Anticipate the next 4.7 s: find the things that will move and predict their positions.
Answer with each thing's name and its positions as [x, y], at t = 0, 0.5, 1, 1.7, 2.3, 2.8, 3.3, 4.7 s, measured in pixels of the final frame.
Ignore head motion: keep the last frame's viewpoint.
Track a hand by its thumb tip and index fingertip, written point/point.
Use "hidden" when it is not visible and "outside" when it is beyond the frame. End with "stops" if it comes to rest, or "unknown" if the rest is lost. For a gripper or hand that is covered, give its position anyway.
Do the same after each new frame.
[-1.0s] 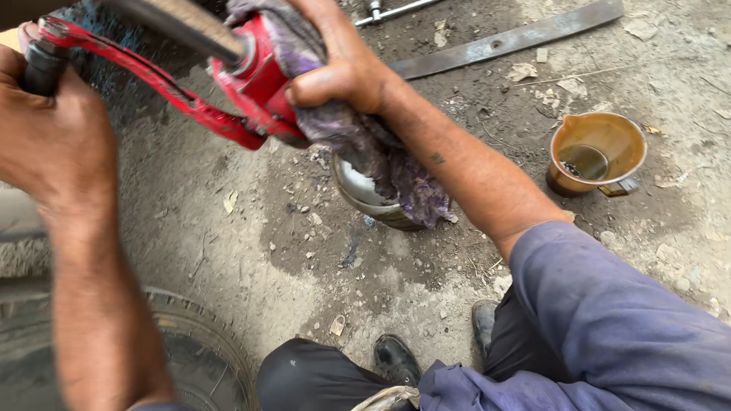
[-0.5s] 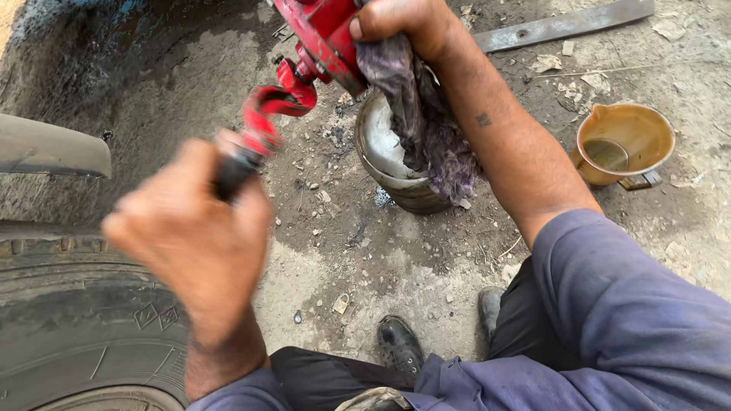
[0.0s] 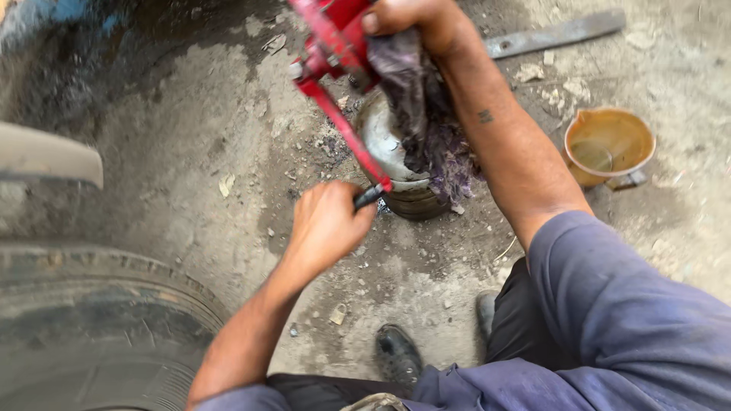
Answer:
red pump crank handle with black grip: [346, 131] [313, 87] [264, 67] [178, 18] [259, 114] [346, 136] [297, 82] [227, 46]
stained purple rag: [416, 108] [417, 103] [413, 85] [402, 87] [393, 88] [422, 113] [416, 99] [408, 93]
left hand: [365, 204]/[358, 206] [315, 105]/[308, 97] [250, 41]/[241, 48] [77, 6]/[92, 32] [231, 180]/[223, 208] [356, 201]/[352, 203] [310, 90]/[296, 79] [135, 93]/[151, 122]
right hand: [383, 35]/[346, 24] [382, 26]/outside [367, 33]/outside [361, 37]/outside [353, 44]/outside [352, 76]/[321, 55] [376, 38]/outside [358, 33]/outside

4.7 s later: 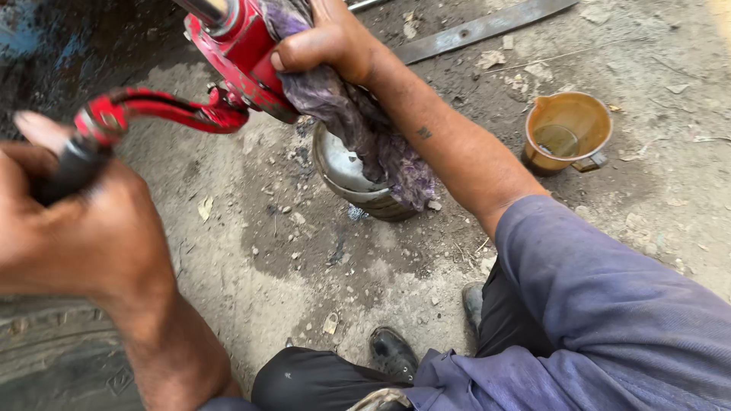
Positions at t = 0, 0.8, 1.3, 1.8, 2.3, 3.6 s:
red pump crank handle with black grip: [148, 102] [289, 166] [237, 122] [197, 92] [143, 63] [280, 152]
left hand: [56, 167]/[80, 191] [324, 230]/[317, 233] [260, 120]/[250, 120] [145, 53]/[141, 62] outside/[13, 60] [309, 191]/[306, 189]
right hand: [285, 66]/[251, 3] [297, 72]/[252, 21] [293, 76]/outside [295, 79]/outside [305, 74]/outside [288, 77]/outside

